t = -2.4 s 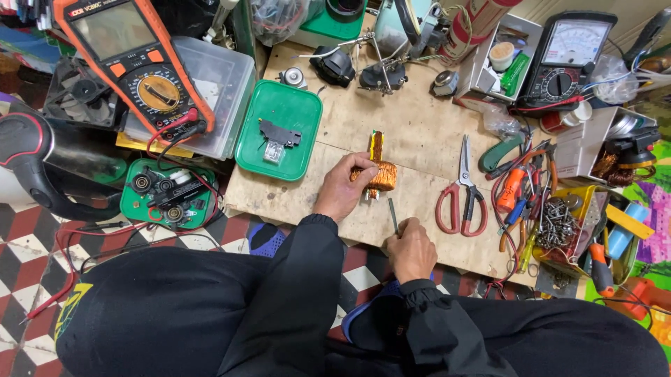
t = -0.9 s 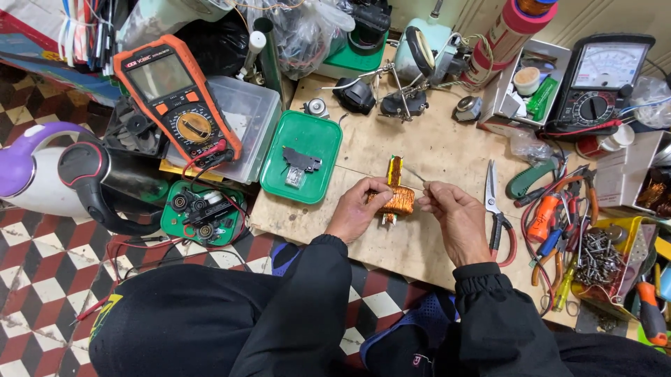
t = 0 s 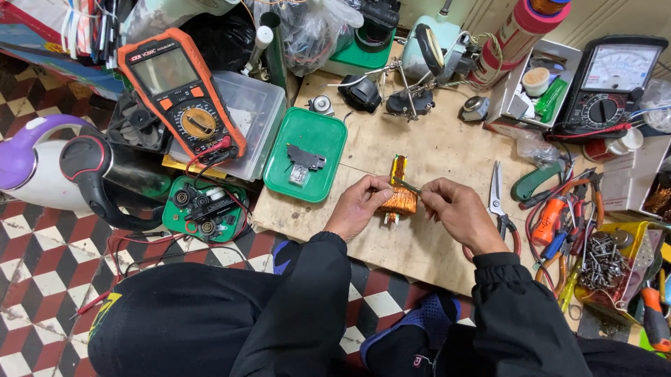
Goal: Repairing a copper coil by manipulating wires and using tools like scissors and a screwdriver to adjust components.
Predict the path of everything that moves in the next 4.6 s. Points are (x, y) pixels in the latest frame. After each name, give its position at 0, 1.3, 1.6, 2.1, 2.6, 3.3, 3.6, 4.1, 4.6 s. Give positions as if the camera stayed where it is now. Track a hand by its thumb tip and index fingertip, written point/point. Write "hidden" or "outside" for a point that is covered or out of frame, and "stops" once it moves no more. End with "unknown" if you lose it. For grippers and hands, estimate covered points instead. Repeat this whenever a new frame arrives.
right hand: (425, 196)/(419, 199) (419, 193)/(420, 200) (421, 192)/(421, 198) (415, 195)/(416, 201) (416, 195)/(416, 201) (416, 196)/(417, 202) (417, 197)/(417, 197) (398, 195)/(408, 187) (395, 196)/(405, 187)

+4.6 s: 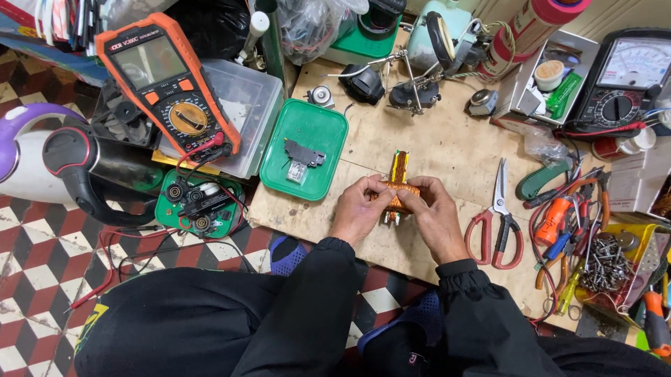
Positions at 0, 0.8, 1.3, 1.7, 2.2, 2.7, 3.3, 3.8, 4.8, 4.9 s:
copper wire toroidal coil: (398, 198) (397, 198) (398, 196) (396, 198) (398, 197) (398, 198) (398, 200) (401, 202) (397, 219) (402, 226)
yellow winding shuttle with copper wire: (398, 177) (398, 177) (398, 177) (398, 177) (398, 177) (398, 177) (398, 177) (398, 177) (396, 197) (393, 199)
left hand: (394, 195)/(388, 194) (394, 183)/(374, 181) (399, 202)/(378, 182) (403, 187)/(379, 181) (408, 190)/(382, 184) (406, 195)/(383, 185) (406, 197)/(386, 190) (417, 199)/(384, 190) (403, 215)/(386, 197) (403, 224)/(392, 203)
right hand: (397, 193)/(407, 183) (399, 193)/(409, 184) (399, 193)/(409, 184) (399, 194)/(408, 185) (404, 195)/(411, 186) (403, 196)/(411, 186) (412, 200)/(410, 185) (417, 200)/(410, 184) (447, 201)/(415, 185) (450, 194)/(418, 181)

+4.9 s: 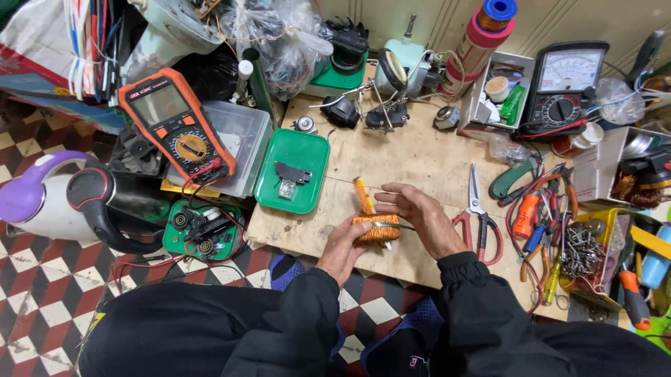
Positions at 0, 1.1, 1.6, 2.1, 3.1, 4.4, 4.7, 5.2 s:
yellow winding shuttle with copper wire: (366, 203) (375, 203) (381, 195) (395, 173) (390, 195) (381, 219) (382, 214) (393, 181)
thin gray metal strip: (394, 225) (406, 229) (405, 242) (410, 245) (411, 245) (405, 235) (406, 239) (411, 241)
left hand: (374, 222)/(368, 209) (375, 225)/(362, 204) (379, 233)/(369, 208) (385, 239)/(373, 210) stops
right hand: (408, 190)/(383, 185) (410, 169)/(407, 175) (371, 177)/(379, 187) (392, 153)/(394, 159) (384, 173)/(389, 178) (378, 200)/(379, 193) (379, 194)/(380, 185) (396, 153)/(397, 143)

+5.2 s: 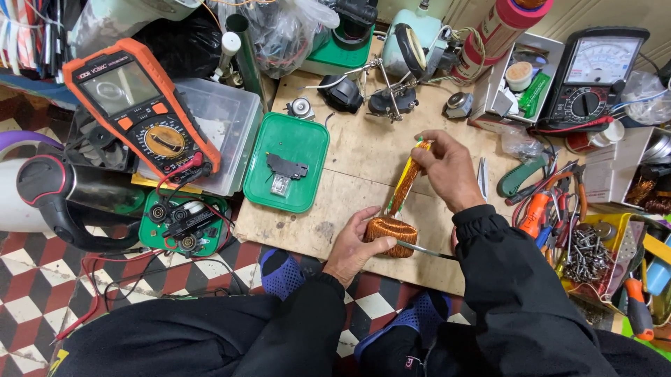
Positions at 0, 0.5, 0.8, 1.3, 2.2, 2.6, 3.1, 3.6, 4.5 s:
copper wire toroidal coil: (391, 237) (392, 237) (391, 236) (392, 237) (391, 236) (388, 227) (390, 214) (383, 208) (382, 202)
yellow winding shuttle with copper wire: (406, 180) (410, 163) (424, 156) (424, 149) (400, 198) (392, 237) (395, 228) (440, 278) (447, 259)
thin gray metal strip: (426, 250) (427, 251) (427, 252) (427, 253) (422, 247) (417, 229) (429, 209) (421, 197) (419, 189)
left hand: (399, 245)/(379, 208) (400, 246)/(380, 209) (399, 246)/(380, 209) (399, 246)/(381, 210) (400, 242)/(379, 208) (396, 227)/(371, 205) (400, 209)/(372, 193) (379, 211)/(364, 191) (377, 207)/(357, 187)
right hand: (414, 151)/(416, 138) (428, 134)/(433, 127) (442, 127)/(445, 120) (452, 122)/(452, 123) (400, 173)/(403, 164) (384, 177)/(382, 188) (380, 245)/(389, 237) (462, 294)/(470, 282) (423, 236)/(428, 211)

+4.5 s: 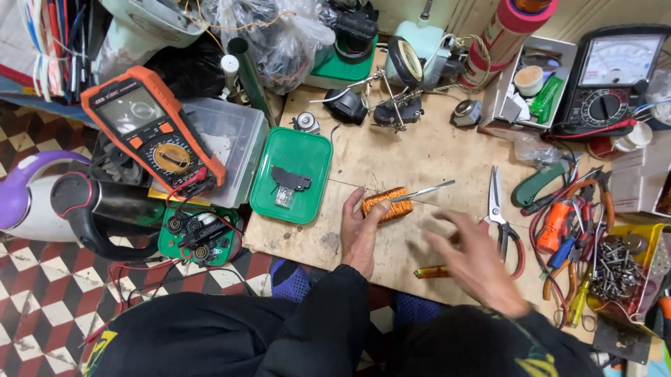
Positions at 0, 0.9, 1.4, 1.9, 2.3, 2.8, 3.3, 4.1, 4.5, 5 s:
left hand: (381, 209)/(363, 189) (395, 200)/(366, 185) (399, 207)/(366, 186) (399, 204)/(367, 185) (399, 203)/(369, 185) (386, 208)/(366, 186) (391, 208)/(371, 188) (388, 200)/(381, 186) stops
right hand: (428, 237)/(434, 213) (406, 240)/(397, 233) (403, 224)/(398, 237) (404, 236)/(398, 233) (411, 258)/(397, 254) (424, 266)/(419, 267) (429, 265)/(424, 257) (431, 267)/(426, 267) (431, 265)/(424, 264) (397, 232)/(395, 226)

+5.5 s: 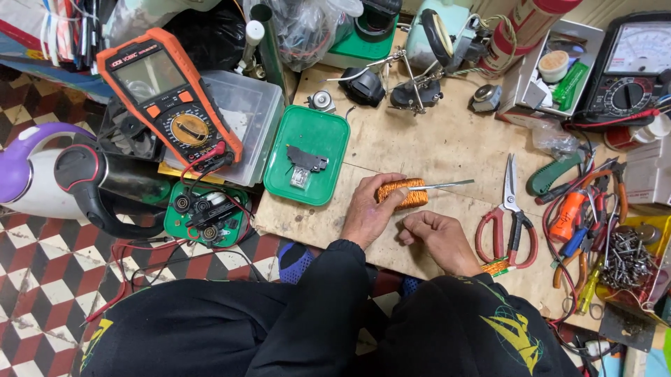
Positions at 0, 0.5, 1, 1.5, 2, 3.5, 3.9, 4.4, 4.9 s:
thin gray metal strip: (440, 185) (429, 187) (431, 187) (427, 190) (417, 191) (445, 196) (444, 195) (425, 193) (436, 194)
right hand: (407, 221)/(402, 225) (430, 156)/(431, 159) (388, 166)/(391, 173) (424, 174)/(423, 181) (425, 194)/(422, 191) (412, 223)/(409, 229) (414, 215)/(409, 222) (413, 174)/(420, 178) (402, 173)/(410, 177)

